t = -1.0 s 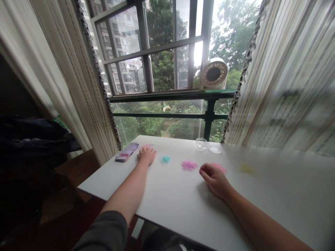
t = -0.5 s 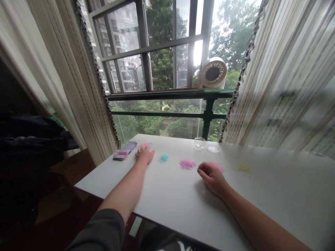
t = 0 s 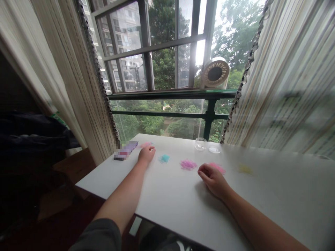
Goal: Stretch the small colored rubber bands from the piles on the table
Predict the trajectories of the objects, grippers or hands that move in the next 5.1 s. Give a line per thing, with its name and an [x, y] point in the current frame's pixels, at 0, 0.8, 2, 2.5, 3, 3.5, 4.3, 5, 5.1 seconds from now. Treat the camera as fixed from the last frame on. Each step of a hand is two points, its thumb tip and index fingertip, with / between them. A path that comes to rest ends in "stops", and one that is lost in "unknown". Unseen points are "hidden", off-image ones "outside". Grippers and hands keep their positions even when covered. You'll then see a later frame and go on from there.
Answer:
small pink rubber band: [153, 148] [196, 168] [196, 169] [195, 170] [194, 170] [195, 172] [194, 171] hidden hidden
left hand: [155, 150]/[155, 148] [196, 170]/[197, 168] [194, 171]/[195, 168] [194, 171]/[195, 170] [191, 170]/[192, 170] [191, 171]/[192, 172] [190, 171]/[191, 171] [185, 168]/[186, 169] [179, 163]/[180, 163]

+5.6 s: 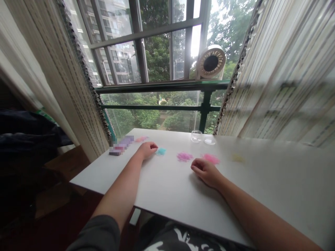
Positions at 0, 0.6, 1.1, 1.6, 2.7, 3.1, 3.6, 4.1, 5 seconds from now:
small pink rubber band: hidden hidden hidden hidden hidden hidden hidden [143, 140] [192, 161]
left hand: [157, 150]/[157, 149] [152, 145]/[153, 145] [143, 143]/[143, 138] [156, 140]/[152, 138] [148, 141]/[148, 139] [148, 142]/[149, 141] [147, 141]/[148, 143] [144, 140]/[144, 141] [191, 162]/[192, 162]

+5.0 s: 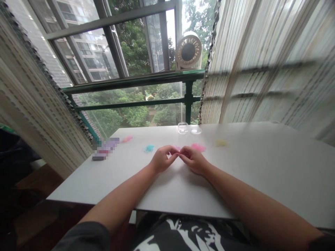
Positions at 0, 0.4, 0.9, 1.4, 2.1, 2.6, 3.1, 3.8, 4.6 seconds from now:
small pink rubber band: hidden hidden hidden hidden hidden hidden hidden [135, 143] [183, 151]
left hand: [178, 154]/[180, 154] [174, 154]/[175, 155] [178, 158]/[179, 157] [174, 154]/[175, 156] [160, 144]/[159, 145] [131, 145]/[129, 143] unknown
right hand: [180, 156]/[182, 158] [182, 156]/[182, 158] [180, 158]/[182, 161] [184, 151]/[185, 153] [221, 139]/[218, 140] [229, 137]/[224, 136] [197, 153]/[194, 154] [186, 168]/[188, 171] [184, 153]/[183, 148]

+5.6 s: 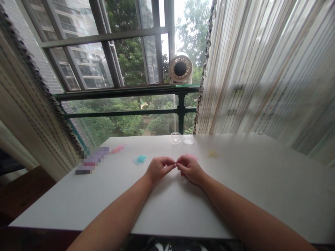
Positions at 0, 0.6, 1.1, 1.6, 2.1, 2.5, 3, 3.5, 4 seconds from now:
left hand: [175, 166]/[176, 165] [174, 166]/[174, 167] [173, 167]/[172, 169] [173, 167]/[172, 169] [173, 169]/[172, 170] [172, 168]/[171, 170] [172, 168]/[171, 170] [173, 168]/[172, 170] [170, 166]/[170, 166]

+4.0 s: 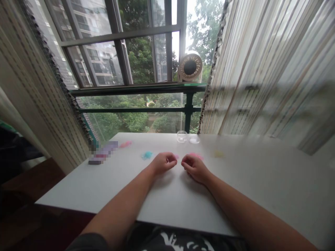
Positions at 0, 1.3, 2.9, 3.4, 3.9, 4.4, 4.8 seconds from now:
left hand: [176, 163]/[176, 163] [142, 154]/[143, 152] unknown

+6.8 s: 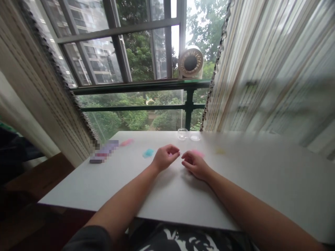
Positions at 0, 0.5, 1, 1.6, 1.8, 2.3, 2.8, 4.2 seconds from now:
small pink rubber band: [179, 152] [183, 157] stops
left hand: [179, 153]/[178, 151] [182, 157]/[182, 155] stops

